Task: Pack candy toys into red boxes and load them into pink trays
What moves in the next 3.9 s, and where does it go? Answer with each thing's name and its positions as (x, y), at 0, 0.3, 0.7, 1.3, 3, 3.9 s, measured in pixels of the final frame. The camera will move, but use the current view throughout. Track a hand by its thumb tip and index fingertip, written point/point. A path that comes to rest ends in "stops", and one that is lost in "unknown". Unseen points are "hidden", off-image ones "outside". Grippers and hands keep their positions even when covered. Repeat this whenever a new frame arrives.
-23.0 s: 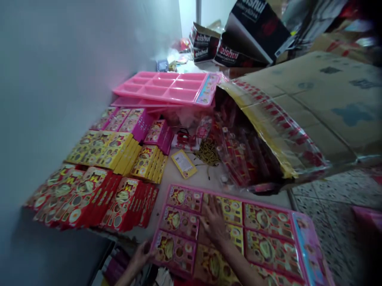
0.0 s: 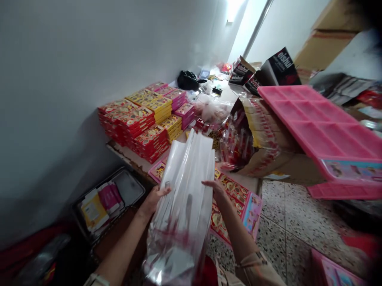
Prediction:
bundle of clear plastic bags: (182, 207) (193, 172) (189, 164) (192, 149) (192, 142) (195, 153)
left hand: (171, 189)/(172, 187) (184, 158)/(181, 156) (185, 156)/(182, 152) (191, 137)/(190, 140) (178, 131)/(174, 133) (199, 134)/(195, 142)
right hand: (202, 183)/(203, 178) (210, 159)/(211, 155) (202, 154)/(201, 152) (199, 149)/(212, 152) (203, 147)/(203, 145) (195, 145)/(198, 147)

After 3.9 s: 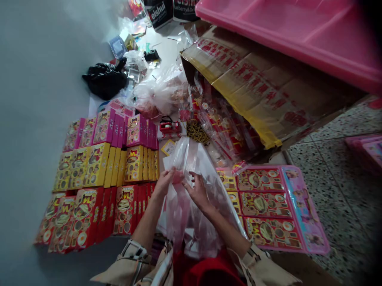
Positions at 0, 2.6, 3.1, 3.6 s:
bundle of clear plastic bags: (192, 199) (185, 220) stops
single clear plastic bag: hidden (121, 252) (131, 245) (137, 185)
right hand: (184, 181)/(189, 173) (195, 180)/(199, 168) (200, 178)/(199, 171) (182, 191)/(185, 177)

